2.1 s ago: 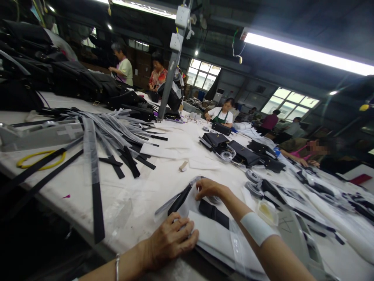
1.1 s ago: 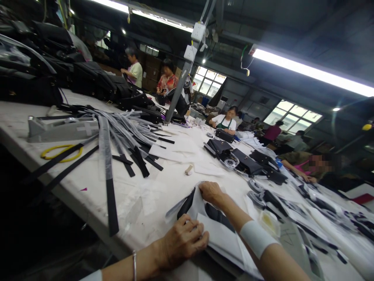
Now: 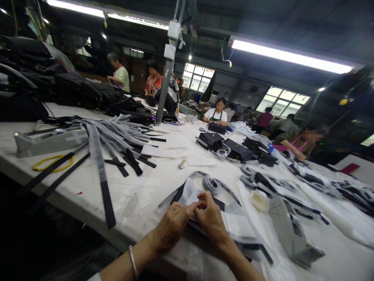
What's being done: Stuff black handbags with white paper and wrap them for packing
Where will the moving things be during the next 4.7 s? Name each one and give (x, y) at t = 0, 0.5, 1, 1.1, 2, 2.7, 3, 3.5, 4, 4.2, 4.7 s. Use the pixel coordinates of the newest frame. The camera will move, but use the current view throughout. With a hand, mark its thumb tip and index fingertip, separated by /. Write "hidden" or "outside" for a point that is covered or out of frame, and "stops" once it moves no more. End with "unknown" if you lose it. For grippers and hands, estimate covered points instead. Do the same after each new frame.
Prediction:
clear tape strip: (196, 261) (196, 261) (193, 268) (190, 253) (191, 222) (193, 208) (195, 206) (195, 202) (195, 202) (199, 202) hidden
left hand: (186, 217)/(197, 204) (190, 217)/(195, 214) (191, 219)/(198, 214) (192, 218)/(201, 213) (185, 224)/(196, 211) (195, 219)/(195, 213) (192, 211)/(195, 216) (193, 207)/(193, 206) (197, 227)/(201, 216) (194, 227)/(200, 218) (188, 224)/(199, 217)
right hand: (196, 206)/(198, 200) (201, 220)/(196, 209) (205, 274)/(190, 261) (198, 263)/(185, 256) (195, 226)/(190, 227) (197, 208)/(197, 216) (197, 205)/(198, 212) (196, 209)/(198, 213) (197, 208)/(197, 212) (208, 201)/(209, 203) (325, 242)/(326, 251)

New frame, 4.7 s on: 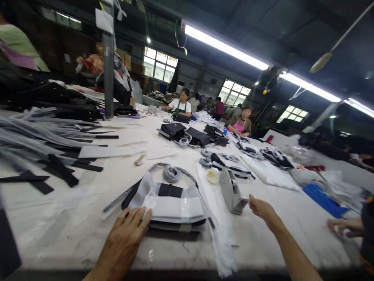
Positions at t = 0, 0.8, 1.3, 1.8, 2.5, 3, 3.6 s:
clear tape strip: hidden (247, 207) (235, 207) (145, 211) (151, 199) (149, 205) hidden
left hand: (138, 224)/(152, 212) (133, 226)/(150, 213) (142, 226)/(151, 213) (147, 226)/(152, 213) (147, 227)/(152, 212) (142, 227)/(153, 211) (156, 202)/(155, 200)
right hand: (249, 195)/(249, 201) (247, 207)/(251, 210) (234, 205)/(239, 211) (149, 214)/(150, 209) (155, 182)/(155, 176) (155, 210)/(153, 193) (147, 222)/(145, 205)

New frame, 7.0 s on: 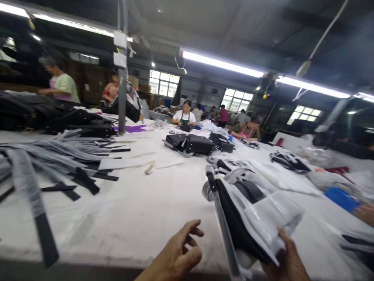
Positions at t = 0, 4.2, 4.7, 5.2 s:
black handbag wrapped in white paper: (254, 215) (273, 206) stops
left hand: (201, 249)/(201, 221) (150, 182)/(150, 177) (161, 217)/(166, 203) unknown

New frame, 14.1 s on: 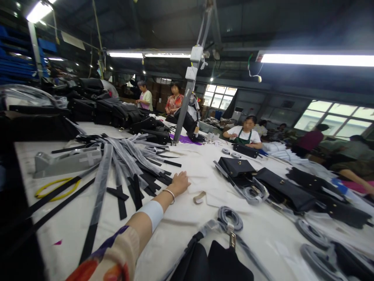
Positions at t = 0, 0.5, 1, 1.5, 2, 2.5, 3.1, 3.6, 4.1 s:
black handbag with gold clasp: (213, 267) (213, 267) outside outside outside outside outside outside outside
thin white wrapping sheet: (184, 190) (185, 190) (194, 173) outside outside outside outside outside outside
left hand: (190, 184)/(189, 178) (190, 183)/(190, 177) (194, 184)/(204, 168) outside outside outside outside outside outside

